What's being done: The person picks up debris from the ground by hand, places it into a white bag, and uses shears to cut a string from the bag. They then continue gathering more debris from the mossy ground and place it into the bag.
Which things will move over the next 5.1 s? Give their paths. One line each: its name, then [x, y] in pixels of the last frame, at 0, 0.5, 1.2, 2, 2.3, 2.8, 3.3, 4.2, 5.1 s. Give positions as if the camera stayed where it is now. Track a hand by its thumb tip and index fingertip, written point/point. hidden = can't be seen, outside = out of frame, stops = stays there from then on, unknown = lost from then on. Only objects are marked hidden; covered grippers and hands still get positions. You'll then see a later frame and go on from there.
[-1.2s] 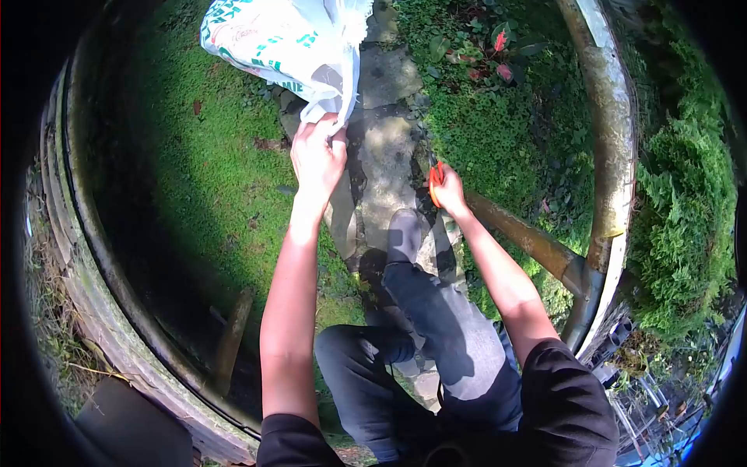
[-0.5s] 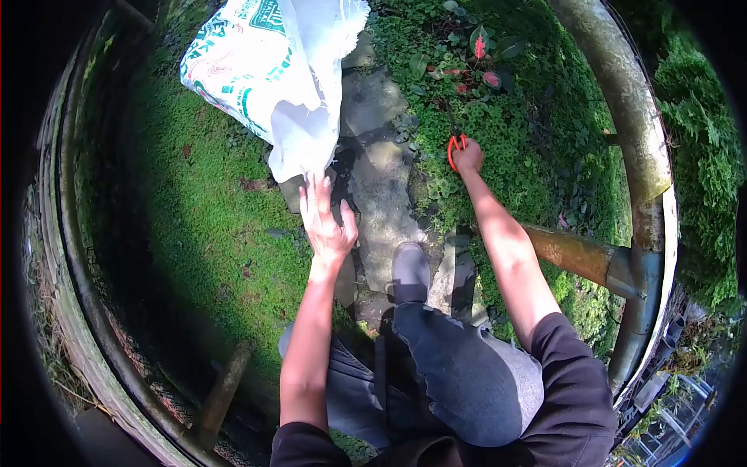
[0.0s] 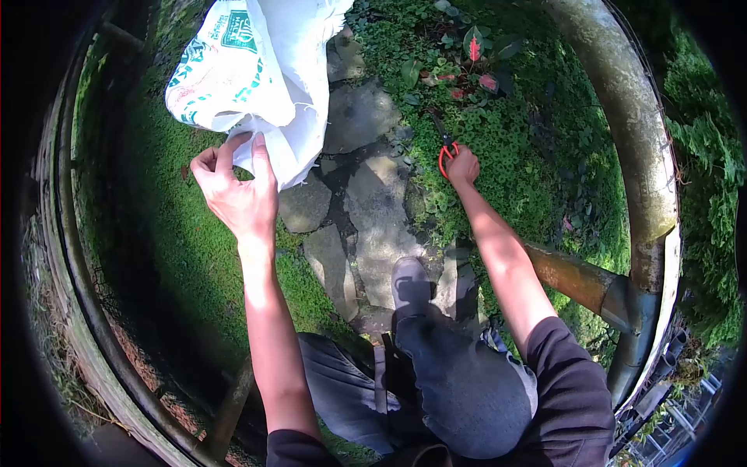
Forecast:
white woven sack with green print: [259, 76] [251, 84] [215, 100] [209, 100] [241, 94] stops
orange-handled shears: [446, 147] [475, 142] [271, 58] [393, 152] [357, 197] [362, 202] stops
small dark plant debris: hidden hidden hidden hidden hidden [441, 111] [444, 107] [451, 112] [461, 111]
left hand: [259, 141]/[242, 132] [233, 146]/[216, 141] [186, 209]/[202, 220] [128, 234]/[140, 209] [317, 200]/[298, 188] [362, 212]/[309, 190] [362, 204]/[310, 191] stops
right hand: [447, 156]/[453, 153] [456, 138]/[463, 140] [241, 107]/[260, 74] [377, 163]/[389, 157] [363, 216]/[366, 203] [441, 117]/[445, 104] [439, 105]/[441, 99] [445, 108]/[445, 110] [459, 109]/[457, 107]

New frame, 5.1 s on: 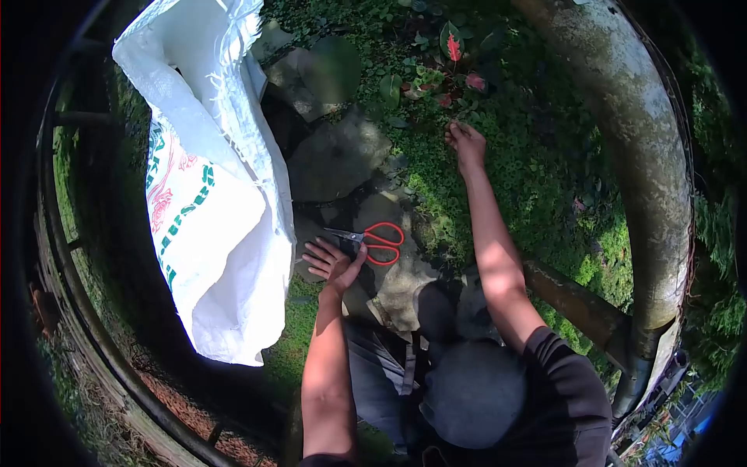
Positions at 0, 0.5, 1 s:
right hand: [450, 123]/[448, 120] [409, 121]/[413, 106] [457, 127]/[457, 124]

